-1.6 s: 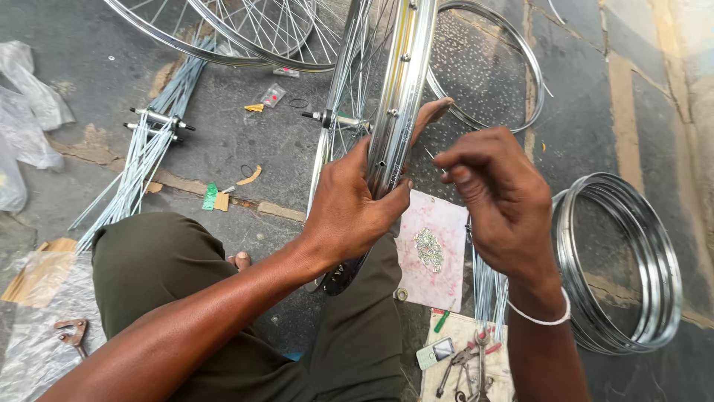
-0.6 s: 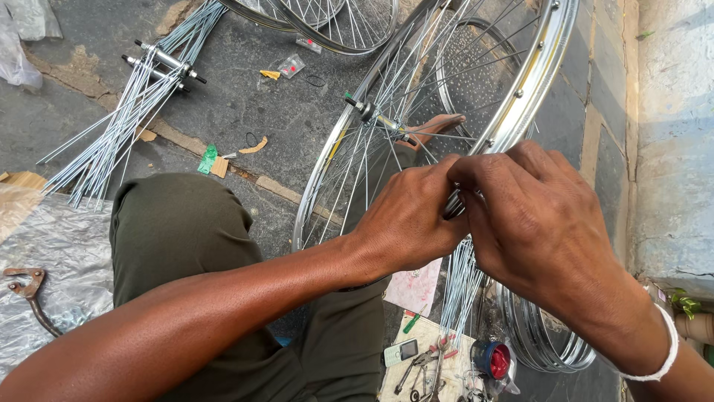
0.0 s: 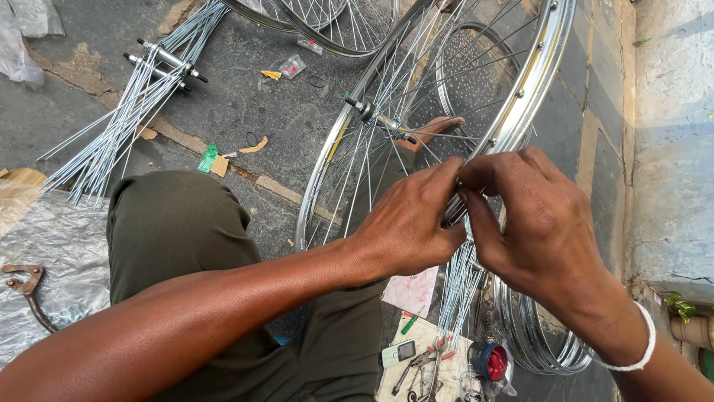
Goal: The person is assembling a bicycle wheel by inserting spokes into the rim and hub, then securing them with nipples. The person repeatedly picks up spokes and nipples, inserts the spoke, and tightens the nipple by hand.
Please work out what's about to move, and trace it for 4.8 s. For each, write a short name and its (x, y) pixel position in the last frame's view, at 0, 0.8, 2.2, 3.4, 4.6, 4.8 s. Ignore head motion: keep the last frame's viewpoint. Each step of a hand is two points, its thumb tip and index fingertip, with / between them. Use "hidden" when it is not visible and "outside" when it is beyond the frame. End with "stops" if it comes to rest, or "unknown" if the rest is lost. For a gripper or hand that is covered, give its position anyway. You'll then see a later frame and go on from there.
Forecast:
partly laced chrome bicycle wheel: (424, 117) (429, 135) (437, 137) (420, 114) stops
left hand: (455, 226)/(458, 177) (459, 213)/(459, 173) (450, 208)/(472, 134) (351, 99)/(335, 63) (361, 101)/(343, 56) (367, 107)/(349, 61)
right hand: (470, 192)/(472, 172) (461, 192)/(471, 182) (454, 192)/(468, 180) (361, 123)/(347, 108) (371, 121)/(352, 102) (392, 135)/(385, 112)

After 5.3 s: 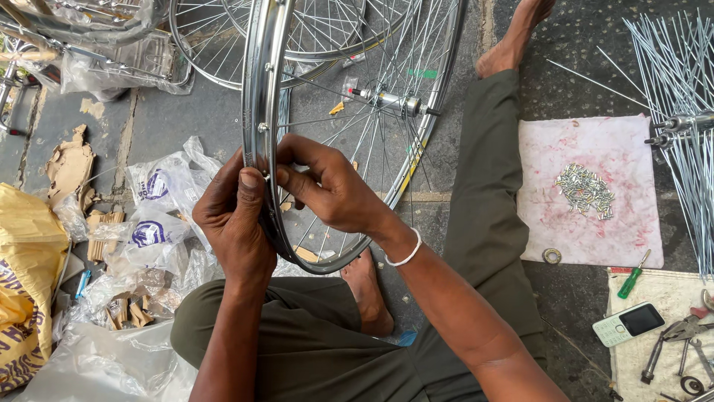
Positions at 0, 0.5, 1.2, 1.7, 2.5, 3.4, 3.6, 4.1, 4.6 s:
partly laced chrome bicycle wheel: (355, 103) (360, 99) (361, 58) (341, 50) (350, 70) (341, 85) (344, 104) (329, 106) (344, 87)
left hand: (248, 176)/(249, 148) (261, 172)/(253, 138) (373, 156)/(350, 118) (363, 164)/(334, 136) (366, 162)/(342, 136) (370, 151)/(341, 114) (356, 150)/(329, 123) (366, 174)/(339, 148) (375, 162)/(362, 129)
right hand: (275, 187)/(271, 162) (274, 170)/(266, 165) (396, 145)/(396, 115) (412, 100)/(417, 115) (427, 135)/(419, 134) (385, 139)/(402, 91) (525, 146)/(541, 130) (604, 199)/(611, 195) (579, 156)/(578, 161)

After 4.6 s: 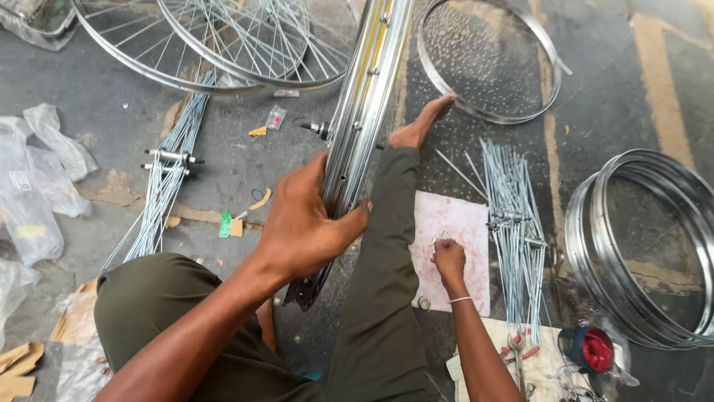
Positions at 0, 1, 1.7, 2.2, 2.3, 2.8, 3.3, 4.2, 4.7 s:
partly laced chrome bicycle wheel: (351, 132) (319, 135) (329, 132) (329, 138) (331, 135) (332, 142) (337, 139) (319, 193) (269, 176)
round metal spoke key: (424, 303) (424, 303) (424, 303) (424, 303) (424, 303) (424, 303) (424, 303) (424, 303) (395, 288)
left hand: (363, 204)/(353, 172) (366, 216)/(362, 163) (369, 202)/(360, 183) (378, 198)/(365, 174) (379, 195)/(365, 173) (380, 196)/(365, 166) (375, 196)/(362, 160) (276, 168)/(274, 173) (172, 248)/(180, 233)
right hand: (436, 235)/(434, 239) (358, 191)/(354, 168) (350, 201)/(343, 184) (339, 191)/(347, 176) (344, 187)/(350, 174) (354, 180)/(365, 171) (364, 172)/(366, 165) (430, 291)/(433, 283) (408, 266)/(403, 269)

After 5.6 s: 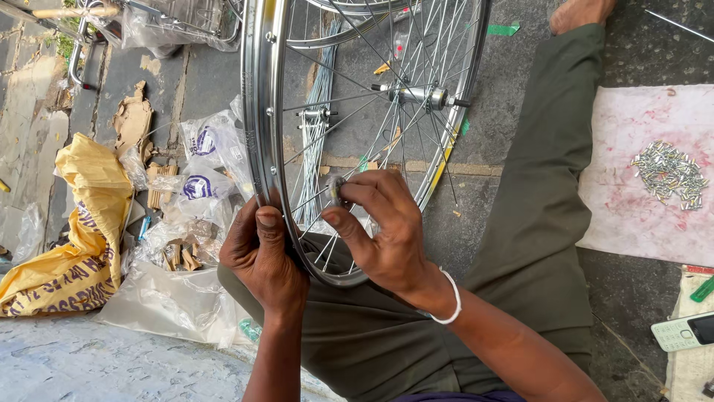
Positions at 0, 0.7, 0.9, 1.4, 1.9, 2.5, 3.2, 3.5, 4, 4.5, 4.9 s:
partly laced chrome bicycle wheel: (366, 100) (367, 103) (368, 101) (366, 107) (362, 102) (360, 104) (364, 103) (362, 102) (359, 101) (340, 95) (357, 97)
round metal spoke key: (337, 192) (328, 188) (299, 203) (304, 211) (297, 205) (296, 209) (304, 210) (299, 204) (298, 206) (509, 242) (612, 259)
left hand: (265, 213)/(266, 193) (267, 214)/(265, 193) (263, 214)/(265, 193) (262, 218)/(258, 191) (264, 214)/(265, 190) (260, 212)/(260, 188) (266, 215)/(272, 197) (266, 212)/(274, 197) (266, 214)/(275, 201) (339, 193)/(296, 157) (339, 145)/(316, 114)
right hand: (322, 216)/(333, 187) (314, 213)/(328, 174) (315, 225)/(301, 187) (300, 230)/(296, 188) (306, 223)/(294, 161) (298, 228)/(285, 169) (313, 215)/(299, 165) (306, 214)/(294, 164) (295, 242)/(287, 201) (613, 184)/(628, 195) (637, 201)/(650, 187)

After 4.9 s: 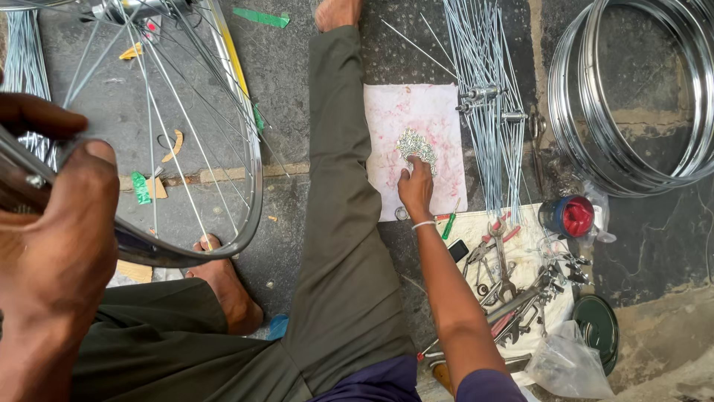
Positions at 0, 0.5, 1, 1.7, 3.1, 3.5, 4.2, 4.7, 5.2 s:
partly laced chrome bicycle wheel: (128, 78) (28, 21) (36, 39) (114, 35) (20, 6) (59, 35) (21, 44) (53, 49) (87, 54)
round metal spoke key: (402, 213) (402, 213) (402, 213) (402, 213) (402, 213) (402, 213) (402, 213) (414, 186) (270, 118)
left hand: (114, 150)/(53, 104) (135, 157)/(45, 74) (164, 190)/(85, 70) (240, 200)/(189, 76) (221, 190)/(162, 60) (41, 154)/(58, 100) outside unknown
right hand: (402, 169)/(407, 157) (410, 160)/(412, 155) (239, 105)/(211, 63) (171, 35)/(162, 17) (112, 123)/(45, 84) (124, 122)/(117, 96) (189, 185)/(175, 139) (416, 196)/(417, 187) (284, 138)/(287, 128)

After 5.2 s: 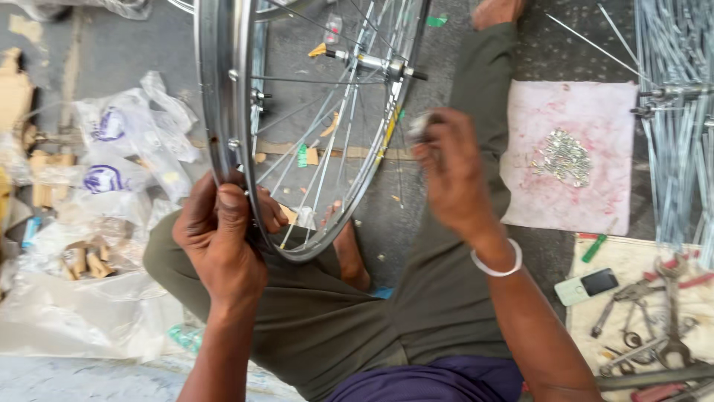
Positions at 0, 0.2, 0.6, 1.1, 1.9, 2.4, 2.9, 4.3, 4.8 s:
partly laced chrome bicycle wheel: (312, 78) (320, 61) (323, 56) (336, 53) (315, 36) (305, 43) (308, 43) (310, 35) (303, 39)
round metal spoke key: (419, 128) (295, 150) (291, 142) (271, 166) (241, 151) (244, 159) (238, 159) (245, 147) (239, 154)
left hand: (225, 194)/(243, 173) (223, 186)/(246, 171) (229, 189)/(252, 178) (228, 181)/(249, 162) (207, 165)/(210, 141) (197, 171)/(211, 161) (190, 175)/(205, 163) (205, 165)/(217, 148) (196, 159)/(207, 147)
right hand: (427, 146)/(431, 138) (288, 176)/(304, 134) (290, 172)/(300, 129) (289, 177)/(268, 139) (255, 171)/(236, 115) (255, 174)/(239, 127) (246, 182)/(237, 132) (250, 168)/(241, 118) (239, 186)/(231, 139)

